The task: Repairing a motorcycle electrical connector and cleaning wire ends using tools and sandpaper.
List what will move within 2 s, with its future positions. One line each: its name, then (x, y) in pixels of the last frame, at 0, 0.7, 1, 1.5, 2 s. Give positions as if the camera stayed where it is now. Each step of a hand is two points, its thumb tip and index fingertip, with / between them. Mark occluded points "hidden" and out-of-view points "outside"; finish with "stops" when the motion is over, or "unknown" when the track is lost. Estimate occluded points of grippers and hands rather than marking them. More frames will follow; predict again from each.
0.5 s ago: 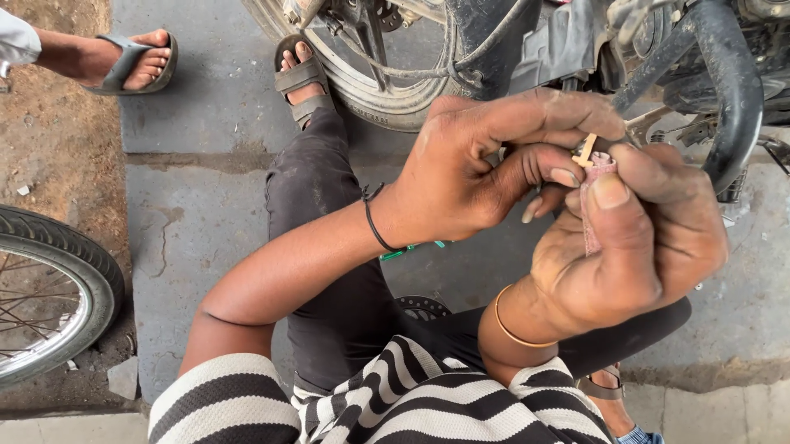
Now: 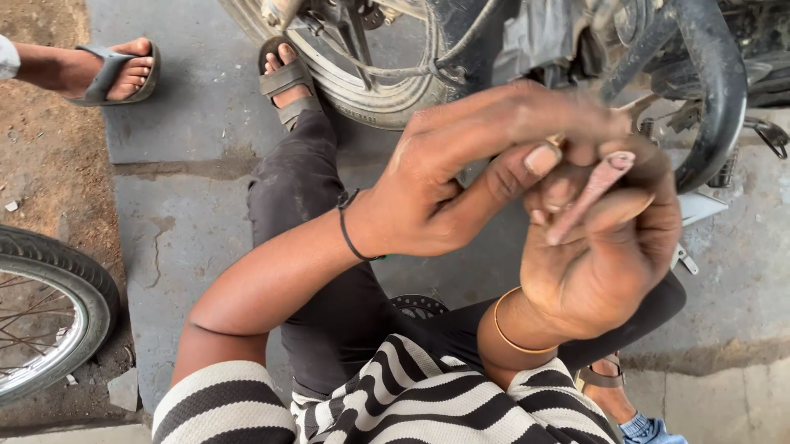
folded pink sandpaper: (592, 194) (563, 173) (575, 173) (619, 164) (637, 162)
small tan connector piece: (555, 141) (515, 128) (500, 123) hidden hidden
left hand: (529, 165)/(575, 129) (552, 170)/(557, 145) (552, 164)/(555, 132) (557, 164)/(548, 152) (539, 146)/(575, 107)
right hand: (619, 197)/(611, 160) (529, 177)/(579, 176) (521, 179)/(567, 191) (572, 168)/(588, 163) (614, 162)/(604, 153)

